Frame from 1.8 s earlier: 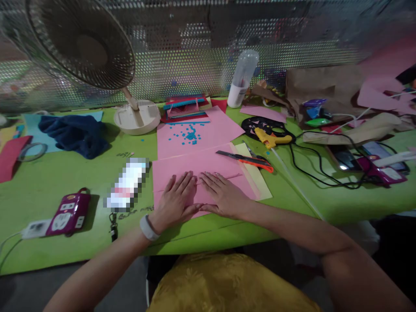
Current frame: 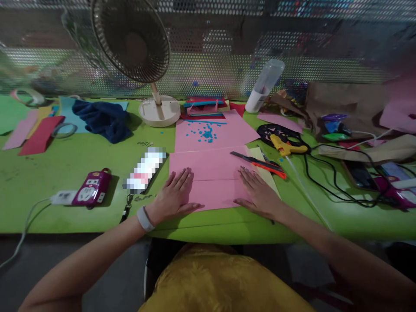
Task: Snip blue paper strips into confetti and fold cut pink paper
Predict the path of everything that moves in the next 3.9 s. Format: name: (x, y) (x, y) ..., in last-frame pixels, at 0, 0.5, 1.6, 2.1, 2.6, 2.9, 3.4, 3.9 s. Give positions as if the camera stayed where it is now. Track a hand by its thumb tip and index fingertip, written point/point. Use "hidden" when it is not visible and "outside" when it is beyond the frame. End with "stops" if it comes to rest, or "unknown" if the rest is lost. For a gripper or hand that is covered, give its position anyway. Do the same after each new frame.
folded pink paper: (214, 181) (203, 182) (215, 180) (210, 179) (210, 181) (208, 181) (209, 180) (213, 175)
left hand: (200, 207)/(196, 174) (194, 211)/(188, 177) (194, 211)/(188, 177) (208, 176)/(200, 177) (211, 180)/(196, 187) (190, 183)/(176, 187) (183, 176)/(164, 184) (210, 185)/(195, 197)

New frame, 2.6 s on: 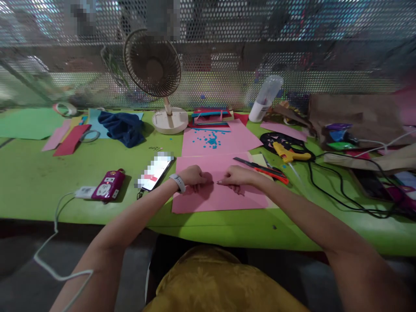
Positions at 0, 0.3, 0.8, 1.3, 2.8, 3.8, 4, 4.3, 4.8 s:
left hand: (214, 182)/(200, 188) (195, 184)/(181, 187) (187, 177)/(171, 183) (212, 185)/(198, 196) (205, 171)/(203, 178) (206, 171)/(201, 176) (208, 177)/(204, 178) (209, 177)/(207, 179) (209, 186)/(217, 183)
right hand: (216, 185)/(229, 187) (215, 185)/(229, 187) (218, 182)/(227, 183) (218, 178)/(225, 180) (215, 191)/(201, 189) (213, 195)/(203, 194) (214, 194)/(204, 194) (215, 197)/(204, 197) (214, 180)/(216, 172)

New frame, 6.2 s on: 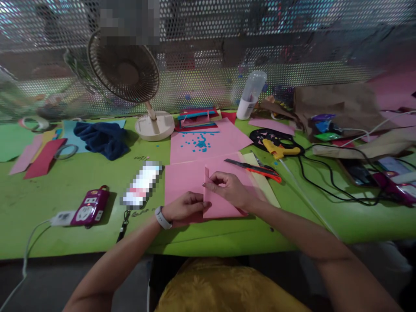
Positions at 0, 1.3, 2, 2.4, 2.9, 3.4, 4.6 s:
folded pink paper: (207, 188) (208, 189) (196, 172) stops
left hand: (211, 204)/(202, 213) (213, 208)/(207, 215) (197, 181)/(198, 188) (199, 183)/(199, 191) (198, 182)/(196, 192) (198, 183)/(198, 192) (197, 179)/(195, 189)
right hand: (205, 184)/(209, 187) (205, 181)/(209, 186) (208, 182)/(203, 173) (206, 177)/(205, 184) (208, 177)/(205, 179) (209, 179)/(205, 181) (217, 164)/(215, 175)

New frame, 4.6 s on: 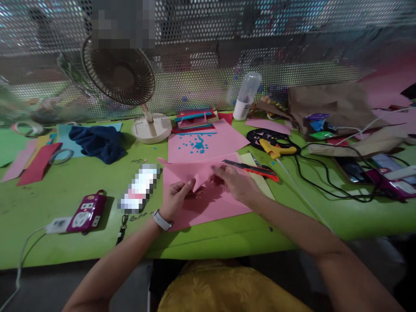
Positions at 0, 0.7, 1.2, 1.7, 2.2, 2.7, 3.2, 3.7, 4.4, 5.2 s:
left hand: (195, 181)/(193, 191) (203, 193)/(204, 195) (202, 194)/(202, 195) (201, 194)/(201, 195) (198, 190)/(197, 194) (200, 193)/(198, 192) (171, 171)/(187, 170) (183, 174)/(190, 175) stops
right hand: (214, 165)/(213, 177) (202, 188)/(210, 194) (203, 186)/(212, 193) (201, 189)/(209, 195) (213, 172)/(219, 178) (215, 164)/(217, 180) (212, 171)/(217, 175) (208, 177)/(220, 185) (243, 164)/(242, 164) (272, 164)/(275, 163)

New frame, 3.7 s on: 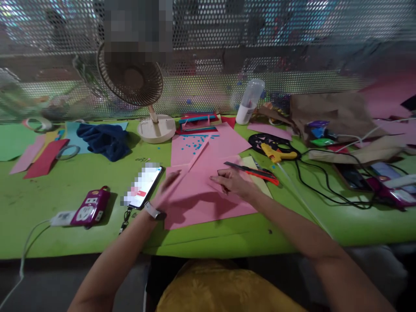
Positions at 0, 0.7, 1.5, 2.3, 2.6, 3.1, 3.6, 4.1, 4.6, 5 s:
folded pink paper: (198, 171) (196, 171) (197, 167) (194, 167) (194, 165) (193, 166) (195, 170) (195, 168) (175, 162) (178, 163)
black-handled scissors: (263, 169) (267, 169) (270, 169) (228, 185) (229, 184) (229, 162) (212, 165) (214, 165) (209, 189) (204, 193)
left hand: (186, 173)/(192, 175) (188, 176)/(191, 176) (187, 174)/(189, 175) (182, 172)/(186, 171) (182, 172)/(185, 170) (183, 175)/(186, 171) (186, 185)/(190, 178) (194, 179)/(197, 186) (177, 170)/(182, 177) (181, 171)/(186, 180)
right hand: (210, 177)/(222, 185) (245, 166)/(243, 166) (272, 167)/(275, 167) (233, 190)/(237, 187) (234, 189)/(240, 188) (222, 175)/(231, 165) (211, 174)/(222, 153) (213, 174)/(220, 158) (205, 197)/(207, 194) (200, 205)/(202, 201)

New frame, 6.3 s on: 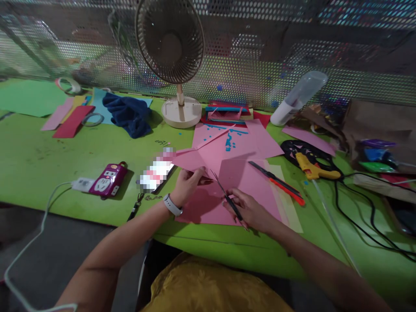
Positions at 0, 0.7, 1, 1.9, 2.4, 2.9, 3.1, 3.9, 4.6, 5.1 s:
folded pink paper: (205, 156) (205, 156) (204, 156) (205, 155) (209, 159) (209, 160) (211, 161) (214, 165) stops
left hand: (207, 167)/(209, 176) (208, 167)/(208, 175) (208, 167)/(207, 175) (207, 166)/(206, 176) (212, 171)/(207, 181) (211, 171)/(209, 183) (213, 173)/(210, 187) (217, 176)/(212, 191) (217, 179)/(216, 193) (217, 180)/(218, 191)
right hand: (220, 206)/(223, 202) (220, 206)/(224, 204) (221, 205)/(225, 204) (220, 205)/(224, 201) (221, 203)/(222, 200) (221, 203)/(223, 200) (221, 201)/(223, 200) (223, 198)/(224, 199) stops

